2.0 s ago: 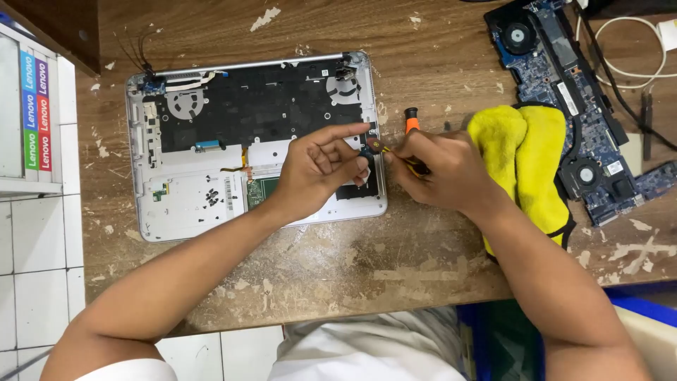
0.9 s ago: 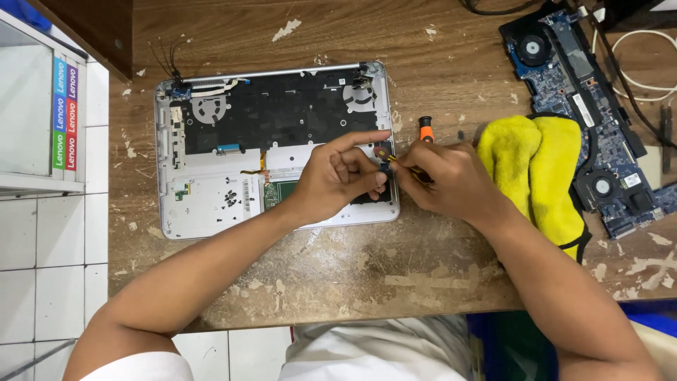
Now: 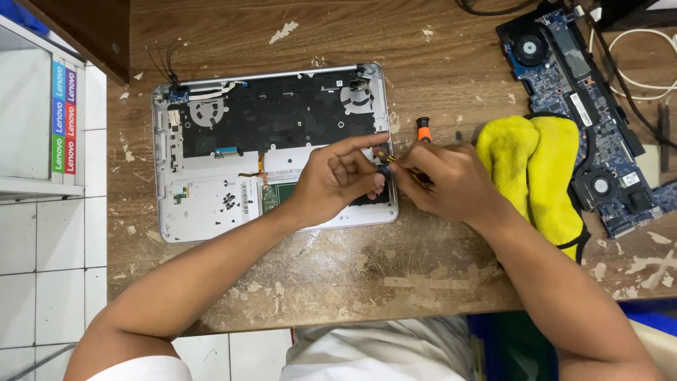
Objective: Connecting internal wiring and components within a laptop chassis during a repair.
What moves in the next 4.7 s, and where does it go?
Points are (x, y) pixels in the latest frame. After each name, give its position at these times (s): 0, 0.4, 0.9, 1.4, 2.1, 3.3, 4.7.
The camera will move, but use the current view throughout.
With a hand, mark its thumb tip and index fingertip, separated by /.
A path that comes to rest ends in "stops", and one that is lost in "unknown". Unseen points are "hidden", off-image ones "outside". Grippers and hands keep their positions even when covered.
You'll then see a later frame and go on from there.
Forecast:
small yellow-handled brush: (413, 170) (416, 166) (429, 158) (426, 170) (434, 161) (415, 173) (414, 173)
left hand: (382, 181)/(388, 140) (375, 172)/(380, 134) (379, 176)/(383, 136) (379, 176)/(378, 134) (378, 174)/(376, 132) (386, 181)/(383, 135) (382, 181)/(377, 134)
right hand: (396, 163)/(403, 168) (399, 158)/(408, 164) (410, 148)/(417, 154) (406, 163)/(412, 166) (415, 152)/(420, 158) (401, 162)/(405, 169) (397, 163)/(402, 168)

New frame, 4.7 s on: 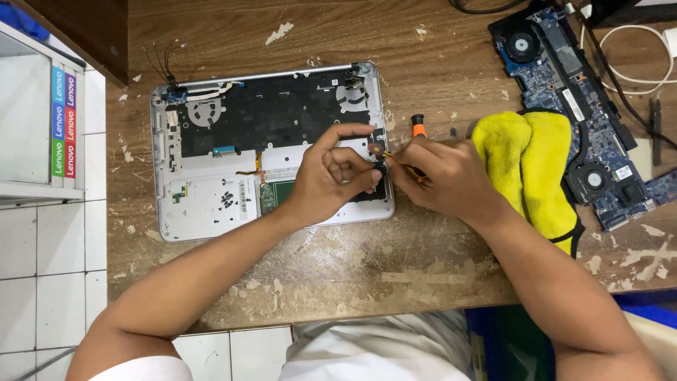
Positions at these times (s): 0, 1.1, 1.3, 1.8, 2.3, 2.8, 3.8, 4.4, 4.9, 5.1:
small blue circuit board: (379, 163) (378, 157) (375, 154) (380, 165) (375, 155) (377, 153) stops
left hand: (378, 177)/(373, 131) (373, 170)/(367, 128) (368, 163)/(359, 126) (379, 177)/(373, 133) (372, 166)/(368, 127) (375, 166)/(377, 134) (373, 172)/(377, 143) stops
right hand: (392, 159)/(397, 163) (407, 153)/(408, 162) (402, 154)/(409, 159) (402, 159)/(407, 162) (398, 157)/(405, 163) (401, 152)/(407, 155) (400, 170)/(399, 176) (406, 162)/(408, 167) (406, 167)/(409, 170) (399, 167)/(400, 172)

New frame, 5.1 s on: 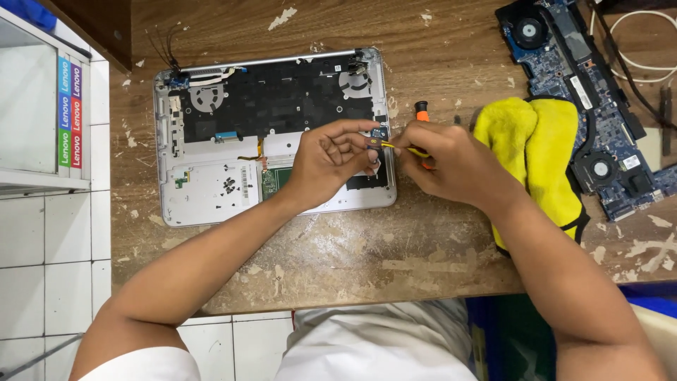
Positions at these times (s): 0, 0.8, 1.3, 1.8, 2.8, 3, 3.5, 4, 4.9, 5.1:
small yellow-handled brush: (410, 149) (420, 148) (417, 153) (439, 140) (410, 143) (399, 146) (396, 143) (443, 108) (404, 157) (406, 158)
small blue circuit board: (379, 134) (380, 135) (381, 139) (379, 139) (377, 135) (378, 139) (379, 143) (368, 132) (369, 145) (377, 140)
left hand: (374, 157)/(378, 126) (377, 158)/(381, 127) (378, 162)/(384, 132) (374, 158)/(380, 126) (374, 154)/(375, 123) (376, 158)/(380, 130) (380, 162)/(382, 131) (368, 149)/(369, 122) (377, 157)/(362, 140) (371, 145)/(366, 138)
right hand: (402, 154)/(402, 158) (406, 151)/(406, 152) (401, 154)/(399, 160) (426, 136)/(428, 143) (406, 144)/(413, 150) (397, 151)/(405, 157) (401, 145)/(405, 153) (434, 102)/(434, 103) (395, 155)/(401, 152) (393, 151)/(400, 147)

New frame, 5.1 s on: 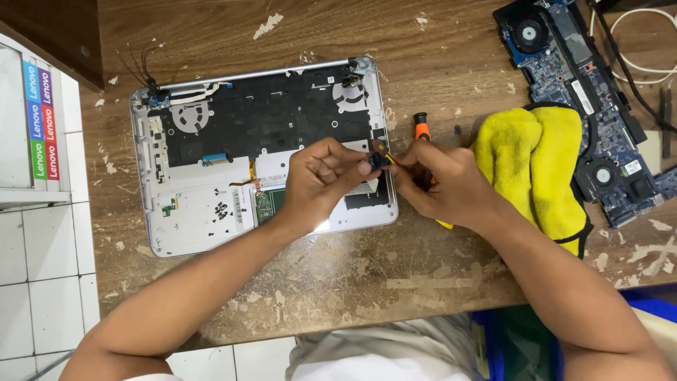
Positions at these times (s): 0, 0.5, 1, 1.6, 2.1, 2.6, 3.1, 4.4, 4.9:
small yellow-handled brush: (408, 178) (409, 188) (408, 191) (404, 165) (424, 158) (408, 172) (412, 185) (429, 149) (400, 167)
small blue circuit board: (378, 161) (375, 156) (371, 154) (376, 154) (376, 147) (372, 149) stops
left hand: (372, 167)/(366, 159) (363, 159)/(351, 159) (364, 162)/(349, 158) (367, 165)/(355, 150) (362, 160)/(353, 147) (371, 171)/(366, 129) (376, 179)/(364, 135) (374, 170)/(383, 158) (374, 169)/(381, 153)
right hand: (394, 170)/(401, 166) (392, 166)/(390, 164) (390, 168)/(389, 168) (396, 160)/(398, 157) (414, 156)/(417, 152) (399, 167)/(402, 164) (396, 162)/(389, 166) (416, 143)/(413, 142) (387, 163)/(395, 165)

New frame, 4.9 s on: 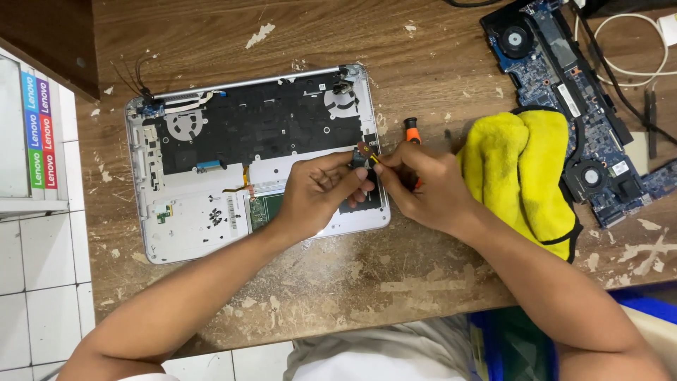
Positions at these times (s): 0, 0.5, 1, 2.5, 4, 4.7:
small yellow-handled brush: (389, 173) (395, 160) (390, 165) (401, 151) (402, 172) (411, 167)
small blue circuit board: (360, 160) (369, 168) (367, 172) (355, 155) (363, 169) (364, 169)
left hand: (364, 175)/(371, 159) (365, 182)/(379, 170) (358, 187)/(373, 177) (353, 169)/(369, 154) (362, 182)/(376, 169) (363, 179)/(378, 173)
right hand: (377, 168)/(384, 170) (382, 161)/(388, 159) (379, 163)/(377, 166) (399, 152)/(396, 154) (394, 178)/(392, 179) (400, 170)/(401, 170)

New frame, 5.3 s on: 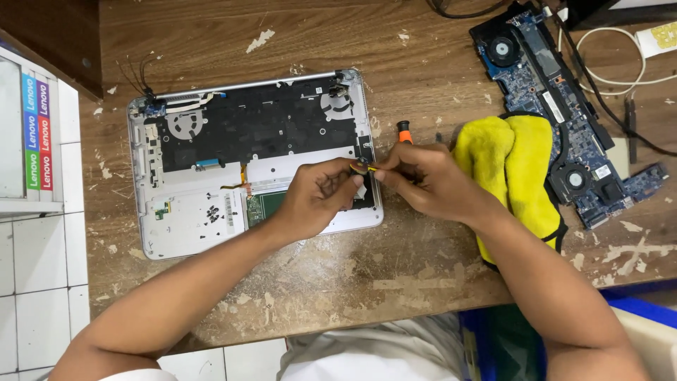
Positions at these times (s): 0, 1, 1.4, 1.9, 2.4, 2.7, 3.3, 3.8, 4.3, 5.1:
small yellow-handled brush: (389, 173) (391, 172) (394, 165) (399, 164) (380, 165) (395, 158) (386, 171) (384, 169) (381, 169) (384, 174)
small blue circuit board: (359, 168) (354, 158) (356, 159) (350, 155) (354, 165) (358, 161) (356, 160) (351, 159) (354, 161) (355, 163)
left hand: (359, 180)/(370, 174) (351, 171)/(366, 162) (352, 172)/(364, 159) (347, 168)/(360, 149) (354, 174)/(369, 164) (352, 176)/(367, 166) (353, 177)/(364, 159) (348, 170)/(360, 154) (352, 170)/(366, 161) (357, 175)/(369, 163)
right hand: (377, 178)/(381, 178) (376, 170)/(379, 171) (381, 164)/(382, 165) (385, 161)/(389, 163) (384, 162)/(380, 171) (390, 156)/(388, 162) (378, 169)/(381, 173) (376, 166)/(376, 173) (375, 166)/(376, 175) (370, 171)/(374, 174)

